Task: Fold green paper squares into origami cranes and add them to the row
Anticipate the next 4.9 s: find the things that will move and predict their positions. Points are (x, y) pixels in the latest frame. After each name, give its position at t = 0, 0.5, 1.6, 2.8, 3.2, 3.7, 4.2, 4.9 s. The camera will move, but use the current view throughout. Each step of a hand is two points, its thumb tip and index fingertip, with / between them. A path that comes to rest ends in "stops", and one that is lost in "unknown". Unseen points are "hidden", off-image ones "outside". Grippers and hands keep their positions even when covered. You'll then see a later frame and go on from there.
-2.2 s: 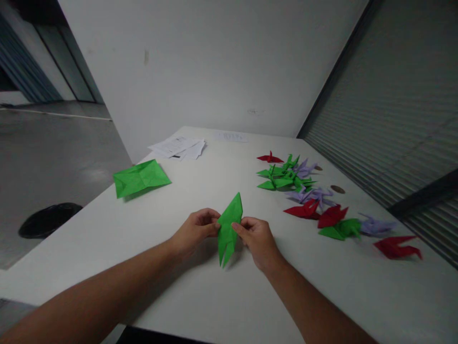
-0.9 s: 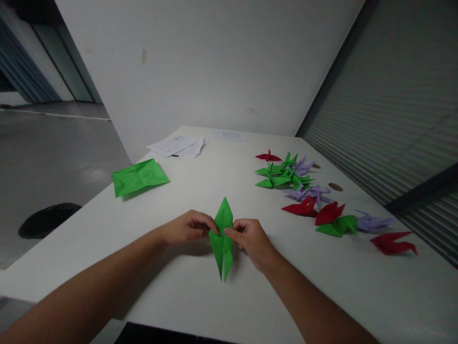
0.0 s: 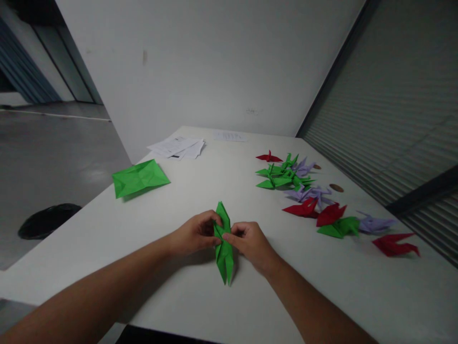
green origami crane: (223, 242) (223, 240) (221, 249) (222, 228) stops
left hand: (223, 244)/(219, 230) (224, 235)/(221, 209) (218, 214)/(212, 208) (222, 227)/(213, 219) (222, 226)/(214, 218) (222, 227)/(219, 225) (223, 229)/(220, 229) (224, 232)/(220, 223)
right hand: (221, 235)/(231, 242) (219, 234)/(228, 245) (216, 250)/(224, 257) (224, 225)/(231, 223) (224, 227)/(233, 218) (228, 227)/(228, 225) (230, 228)/(227, 230) (226, 230)/(225, 225)

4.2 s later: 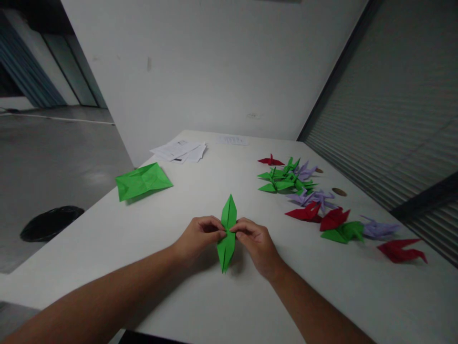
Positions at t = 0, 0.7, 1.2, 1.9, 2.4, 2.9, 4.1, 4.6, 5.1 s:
green origami crane: (228, 233) (227, 233) (227, 233) (231, 222) (229, 219) (229, 220) (229, 220) (229, 230) (228, 229)
left hand: (227, 233)/(223, 233) (227, 237)/(223, 227) (225, 233)/(229, 225) (226, 234)/(228, 230) (229, 233)/(220, 222) (228, 233)/(222, 232) (226, 232)/(222, 229) (224, 230)/(223, 230) (229, 234)/(214, 225)
right hand: (234, 232)/(231, 234) (229, 234)/(229, 229) (231, 234)/(226, 223) (237, 236)/(228, 232) (228, 232)/(231, 232) (229, 234)/(232, 236) (232, 231)/(234, 229) (237, 234)/(231, 235) (231, 231)/(241, 226)

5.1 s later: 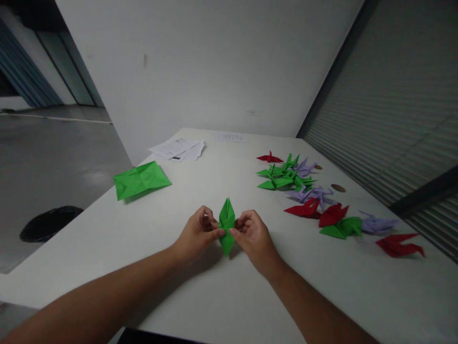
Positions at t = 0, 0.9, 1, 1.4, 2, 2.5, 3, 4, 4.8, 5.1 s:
left hand: (227, 231)/(212, 222) (224, 227)/(208, 224) (225, 227)/(207, 224) (225, 228)/(210, 225) (228, 232)/(218, 230) (232, 247)/(233, 232) (225, 226)/(225, 226) (221, 227)/(220, 228) (224, 228)/(217, 228) (225, 228)/(218, 229)
right hand: (229, 228)/(239, 223) (231, 227)/(241, 225) (231, 227)/(241, 225) (231, 228)/(244, 225) (232, 230)/(240, 227) (230, 240)/(233, 237) (233, 233)/(235, 228) (235, 232)/(229, 234) (231, 230)/(238, 226) (231, 228)/(239, 228)

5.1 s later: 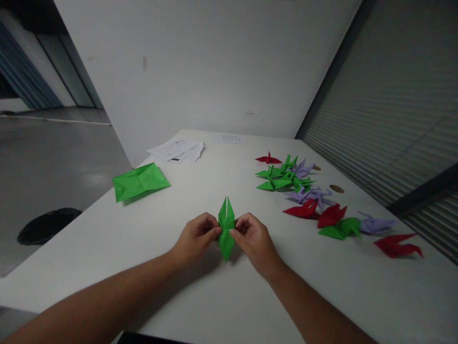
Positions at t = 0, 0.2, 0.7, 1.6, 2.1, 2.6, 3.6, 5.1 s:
green origami crane: (226, 228) (227, 230) (225, 232) (225, 232) (225, 234) (225, 239) (226, 246) (226, 229)
left hand: (224, 230)/(217, 231) (228, 237)/(217, 232) (226, 235)/(211, 224) (227, 233)/(219, 228) (227, 234)/(223, 226) (228, 236)/(228, 228) (226, 233)/(229, 237) (221, 234)/(219, 227)
right hand: (230, 229)/(238, 229) (230, 229)/(238, 228) (227, 233)/(236, 225) (227, 233)/(233, 221) (229, 232)/(232, 221) (237, 228)/(238, 207) (238, 229)/(242, 218) (244, 229)/(250, 222)

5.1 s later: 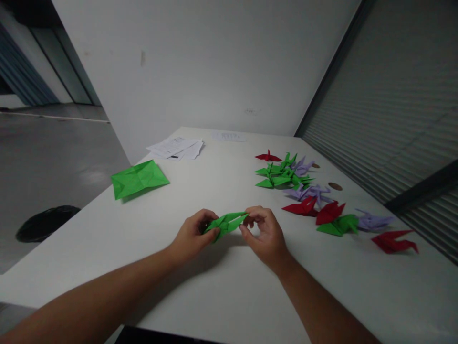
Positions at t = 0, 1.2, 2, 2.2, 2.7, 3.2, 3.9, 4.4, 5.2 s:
green origami crane: (225, 226) (224, 230) (223, 238) (223, 237) (225, 238) (226, 240) (225, 237) (217, 222) (221, 221)
left hand: (220, 230)/(218, 223) (226, 232)/(220, 226) (227, 241)/(218, 229) (227, 241)/(218, 230) (228, 241)/(220, 232) (229, 242)/(221, 233) (230, 238)/(219, 226) (218, 217)/(208, 216) (222, 226)/(220, 225)
right hand: (242, 226)/(248, 218) (241, 225)/(239, 229) (231, 223)/(227, 219) (232, 222)/(228, 220) (231, 221)/(232, 223) (232, 220)/(240, 215) (232, 219)/(241, 214) (222, 234)/(227, 238) (220, 228)/(224, 230)

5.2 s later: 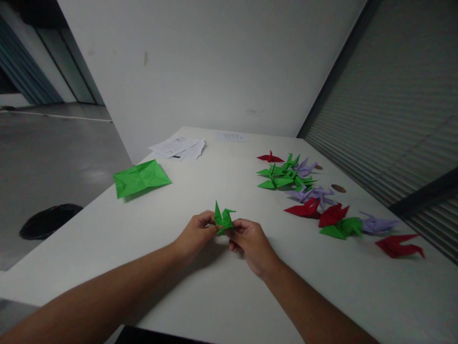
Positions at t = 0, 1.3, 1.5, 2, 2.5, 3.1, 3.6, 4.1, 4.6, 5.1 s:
green origami crane: (223, 222) (227, 221) (226, 222) (225, 230) (223, 239) (228, 229) (258, 221) (317, 234) (313, 226) (315, 225)
left hand: (224, 227)/(223, 227) (223, 224)/(213, 218) (224, 224)/(215, 218) (225, 231)/(224, 224) (228, 237)/(223, 228) (220, 228)/(218, 224) (223, 232)/(220, 226) (220, 233)/(216, 229) (217, 233)/(215, 229) (215, 230)/(215, 227)
right hand: (223, 229)/(226, 231) (228, 225)/(229, 230) (226, 227)/(229, 231) (244, 221)/(240, 211) (231, 237)/(232, 237) (237, 227)/(238, 229) (269, 219)/(275, 229) (324, 231)/(325, 240) (319, 224)/(319, 231) (316, 224)/(329, 227)

